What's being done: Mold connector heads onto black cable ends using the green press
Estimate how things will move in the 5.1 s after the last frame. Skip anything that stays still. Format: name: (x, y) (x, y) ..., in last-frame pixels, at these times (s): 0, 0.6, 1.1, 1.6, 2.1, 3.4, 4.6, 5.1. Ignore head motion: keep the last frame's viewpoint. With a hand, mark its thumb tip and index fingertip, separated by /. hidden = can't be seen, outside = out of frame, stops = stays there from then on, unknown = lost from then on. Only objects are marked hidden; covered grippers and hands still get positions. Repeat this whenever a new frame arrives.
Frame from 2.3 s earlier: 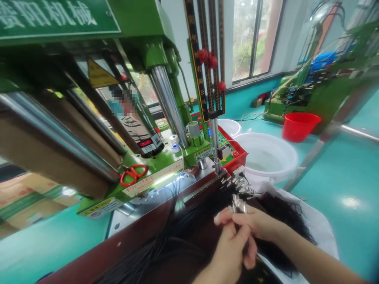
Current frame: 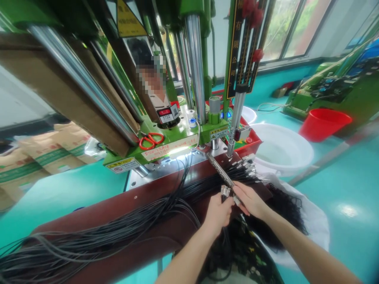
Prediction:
bunch of black cables with metal plugs: (226, 196) (223, 192) (216, 192) (218, 193) (223, 198) (222, 204) stops
slotted metal fixture bar: (224, 176) (226, 176) (224, 177) (224, 180) (223, 183) (222, 187) (218, 190) (218, 193)
left hand: (233, 194)/(231, 201) (232, 190)/(228, 196) (219, 185)/(222, 192) (226, 187)/(223, 195) (214, 184)/(217, 190) unknown
right hand: (233, 186)/(226, 185) (235, 183)/(228, 177) (233, 185)/(227, 178) (234, 184)/(227, 178) (232, 187)/(225, 181) (231, 190)/(223, 185) (230, 194)/(221, 189) (229, 198)/(220, 190)

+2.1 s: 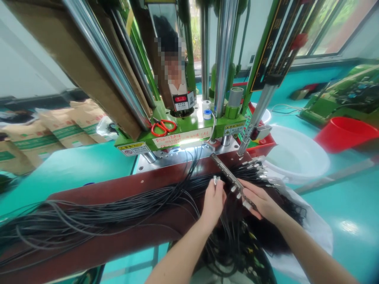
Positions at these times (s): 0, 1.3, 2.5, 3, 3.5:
bunch of black cables with metal plugs: (231, 197) (229, 202) (228, 203) (227, 204) (226, 188)
slotted metal fixture bar: (233, 181) (232, 186) (227, 188) (226, 191) (224, 175)
right hand: (243, 188)/(234, 179) (241, 190)/(232, 183) (240, 195)/(229, 187) (238, 198)/(228, 188) (242, 182)/(235, 179)

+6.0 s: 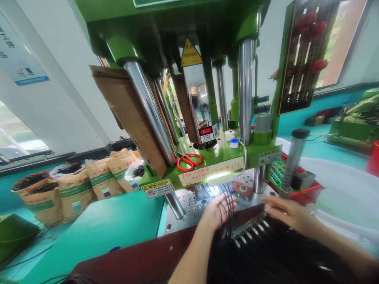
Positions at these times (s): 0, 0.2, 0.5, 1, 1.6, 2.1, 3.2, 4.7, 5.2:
bunch of black cables with metal plugs: (252, 238) (252, 238) (252, 238) (252, 238) (252, 238) (252, 238) (251, 237) (233, 200) (230, 200)
bunch of black cables with molded heads: (226, 209) (224, 207) (223, 207) (242, 219) (242, 274) hidden (136, 225) (133, 226) (133, 226)
slotted metal fixture bar: hidden hidden hidden (223, 189) (220, 196) (228, 199) (225, 211) stops
left hand: (225, 194)/(229, 195) (223, 195)/(227, 193) (221, 192)/(224, 188) (237, 200)/(246, 201) outside unknown

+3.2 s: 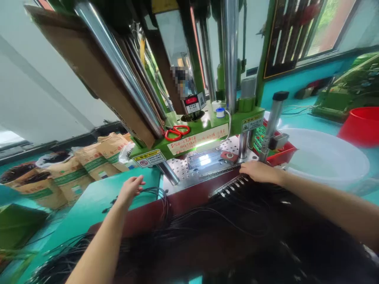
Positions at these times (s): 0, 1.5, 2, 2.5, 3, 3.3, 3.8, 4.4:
bunch of black cables with metal plugs: (235, 189) (221, 165) (218, 165) (218, 166) (217, 165) (216, 166) (216, 165) (216, 169)
left hand: (147, 177)/(145, 182) (213, 153)/(217, 153) (204, 154)/(204, 155) (196, 162)/(197, 158) (203, 153)/(201, 155) (200, 158)/(201, 156) (205, 152)/(204, 153) (206, 155)/(206, 157)

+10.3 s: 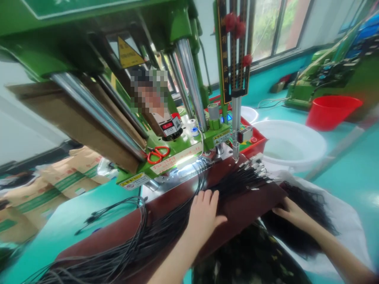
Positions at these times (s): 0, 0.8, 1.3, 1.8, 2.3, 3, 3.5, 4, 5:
bunch of black cables with metal plugs: hidden (219, 166) (244, 175) (242, 169) (246, 171) (252, 175) (252, 174) (262, 183) (249, 194)
left hand: (224, 218)/(218, 194) (215, 188)/(210, 188) (230, 188)/(227, 190) (234, 175)/(231, 177) (235, 177)/(231, 178) (239, 181)/(235, 181) (242, 181)/(235, 182) (253, 198)/(244, 198) (254, 189)/(261, 199)
right hand: (273, 206)/(268, 190) (269, 217)/(255, 205) (243, 179)/(240, 170) (252, 171)/(254, 171) (271, 162)/(273, 162) (277, 154)/(274, 157) (274, 161)/(265, 164) (274, 163)/(262, 161) (235, 180)/(224, 185)

